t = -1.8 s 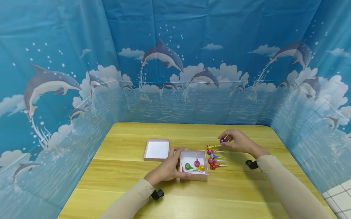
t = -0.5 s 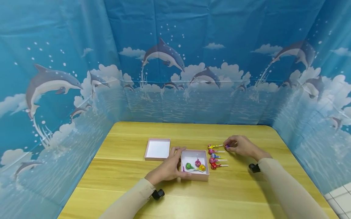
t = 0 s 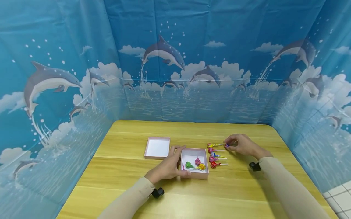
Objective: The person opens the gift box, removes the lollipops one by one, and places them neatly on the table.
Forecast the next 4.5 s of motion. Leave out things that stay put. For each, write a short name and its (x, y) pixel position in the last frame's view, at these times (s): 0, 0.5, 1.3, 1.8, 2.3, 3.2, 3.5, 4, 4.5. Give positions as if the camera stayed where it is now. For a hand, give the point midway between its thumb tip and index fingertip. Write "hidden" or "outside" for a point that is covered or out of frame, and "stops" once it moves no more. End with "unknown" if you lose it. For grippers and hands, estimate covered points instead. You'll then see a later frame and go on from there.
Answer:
pink lollipop: (197, 161) (197, 161) (197, 161) (197, 161) (197, 161) (196, 160) (197, 157) (201, 149) (206, 146)
right hand: (231, 146) (230, 143) (216, 145) (204, 153) (198, 161) (199, 157) (201, 153) (208, 146) (216, 145)

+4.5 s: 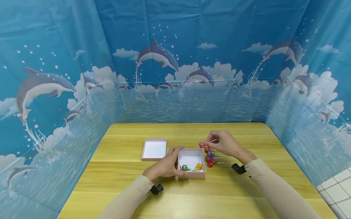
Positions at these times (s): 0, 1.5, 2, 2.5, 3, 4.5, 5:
pink lollipop: (202, 145) (222, 145) (224, 146) (225, 149) stops
right hand: (211, 144) (229, 145) (231, 146) (232, 149) (232, 150) (231, 146) (220, 145)

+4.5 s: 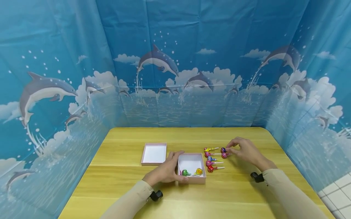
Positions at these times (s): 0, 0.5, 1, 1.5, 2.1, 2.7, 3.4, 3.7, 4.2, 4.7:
green lollipop: (185, 173) (185, 173) (185, 173) (185, 173) (185, 173) (185, 172) (187, 165) (188, 163) (191, 156) (197, 153)
right hand: (231, 150) (220, 149) (205, 156) (194, 165) (189, 171) (190, 172) (192, 167) (193, 163) (195, 157) (201, 154)

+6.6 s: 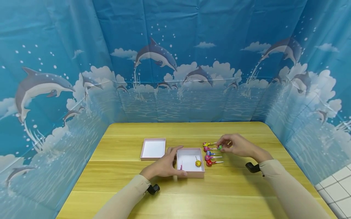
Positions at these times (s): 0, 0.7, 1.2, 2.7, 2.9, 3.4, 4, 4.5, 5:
green lollipop: (220, 147) (224, 151) (225, 153) stops
right hand: (223, 148) (227, 151) (228, 154) (229, 154) (230, 153) (228, 151) (217, 152) (204, 155) (199, 160)

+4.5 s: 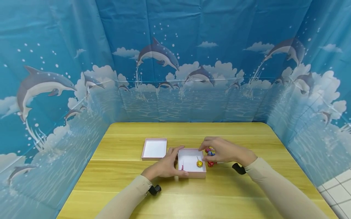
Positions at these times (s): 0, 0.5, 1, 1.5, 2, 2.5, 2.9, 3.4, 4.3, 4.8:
yellow lollipop: (200, 164) (200, 164) (199, 165) (197, 164) (197, 160) (198, 157) (203, 155) (213, 155) (228, 158) (229, 161)
right hand: (206, 156) (201, 160) (202, 162) (202, 161) (202, 159) (206, 156) (213, 154) (223, 155) (240, 159) (241, 163)

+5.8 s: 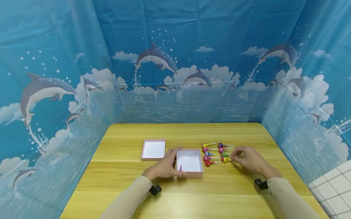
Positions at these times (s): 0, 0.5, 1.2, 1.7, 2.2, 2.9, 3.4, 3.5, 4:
red lollipop with pink stick: (181, 168) (181, 168) (182, 168) (182, 168) (183, 168) (184, 162) (188, 159) (190, 159) (195, 156)
right hand: (236, 158) (217, 155) (189, 169) (188, 171) (188, 170) (189, 164) (194, 161) (195, 161) (200, 158)

